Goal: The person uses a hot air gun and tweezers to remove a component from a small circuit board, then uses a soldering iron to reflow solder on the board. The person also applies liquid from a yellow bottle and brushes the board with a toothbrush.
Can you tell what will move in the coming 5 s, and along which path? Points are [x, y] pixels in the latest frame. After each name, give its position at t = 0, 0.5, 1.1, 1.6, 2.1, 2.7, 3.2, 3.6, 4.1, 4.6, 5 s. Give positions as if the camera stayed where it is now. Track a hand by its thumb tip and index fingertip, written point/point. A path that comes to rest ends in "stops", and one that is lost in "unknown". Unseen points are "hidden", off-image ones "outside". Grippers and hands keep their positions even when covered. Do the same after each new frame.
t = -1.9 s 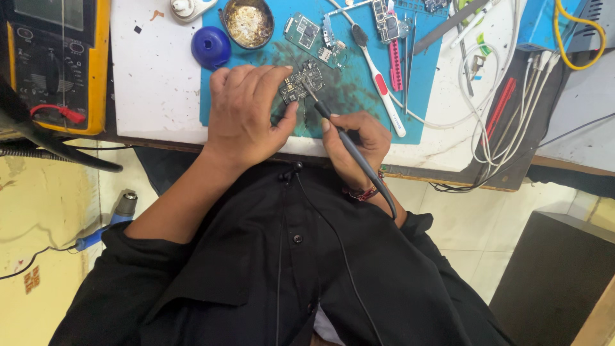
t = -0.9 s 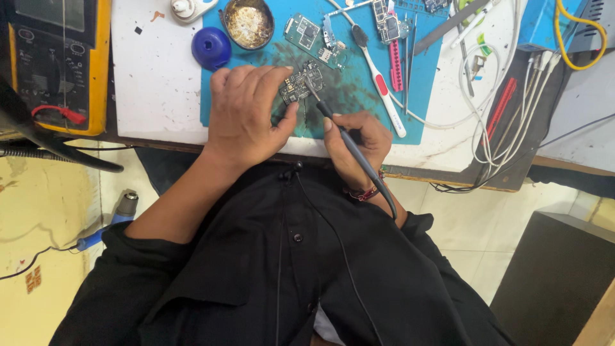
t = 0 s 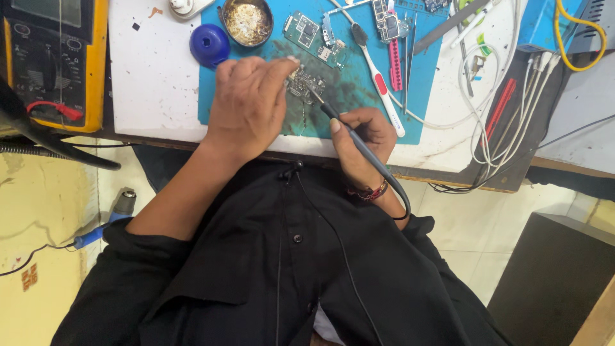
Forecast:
grey soldering iron: [353, 136] [348, 136] [347, 137] [348, 137] [347, 135] [348, 135] [366, 132] [352, 137] [343, 136] stops
left hand: [283, 88]/[292, 64] [285, 101]/[287, 89] [284, 101]/[286, 91] [285, 100]/[287, 90] [285, 100]/[287, 90] [285, 100]/[286, 88] [311, 107]/[296, 62] [286, 107]/[291, 68] [290, 110]/[282, 88] stops
right hand: [336, 123]/[345, 118] [333, 123]/[340, 122] [330, 124]/[338, 123] [333, 124]/[341, 121] [333, 123]/[341, 122] [336, 123]/[342, 123] [356, 117]/[363, 113] [334, 124]/[343, 120] [326, 126]/[334, 123] stops

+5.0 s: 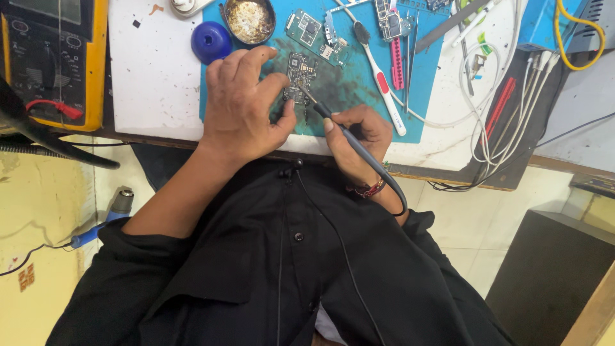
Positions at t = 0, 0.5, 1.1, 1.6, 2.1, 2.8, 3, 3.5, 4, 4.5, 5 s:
grey soldering iron: [347, 134] [347, 132] [348, 132] [348, 131] [348, 132] [347, 131] [347, 131] [347, 131] [347, 133] [359, 127] [384, 124]
right hand: [329, 120]/[337, 119] [331, 120]/[338, 119] [333, 120]/[340, 119] [333, 120]/[340, 118] [332, 119]/[338, 117] [328, 116]/[336, 113] [328, 116]/[336, 113] [327, 114]/[335, 111] [327, 115]/[335, 112] [347, 111]/[354, 106] [364, 104]/[369, 96]

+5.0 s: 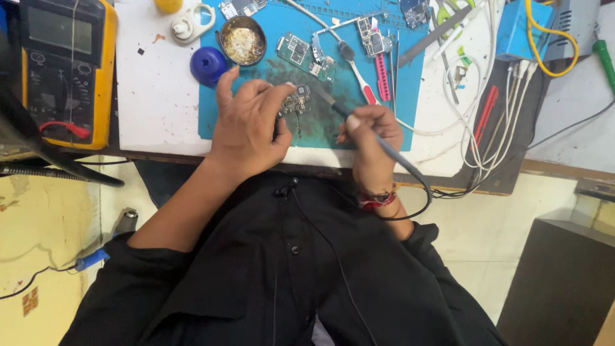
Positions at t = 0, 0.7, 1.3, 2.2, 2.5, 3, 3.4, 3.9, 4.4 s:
grey soldering iron: [373, 136] [336, 144] stops
left hand: [284, 122]/[291, 84] [283, 115]/[280, 84] [281, 115]/[279, 87] stops
right hand: [353, 118]/[357, 110] [314, 127]/[324, 125] [315, 130]/[324, 129] [314, 127]/[323, 127] [314, 127]/[322, 126] [318, 131]/[326, 131] [319, 131]/[327, 130] [320, 132]/[329, 131] [316, 131]/[324, 129]

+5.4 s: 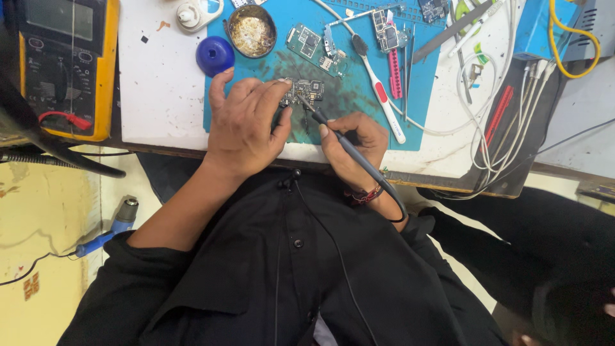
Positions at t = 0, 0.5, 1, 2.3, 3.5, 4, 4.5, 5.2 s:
left hand: [288, 111]/[287, 83] [290, 109]/[289, 80] [289, 110]/[288, 81] [290, 109]/[290, 80] [305, 123]/[292, 75] [299, 123]/[293, 73] stops

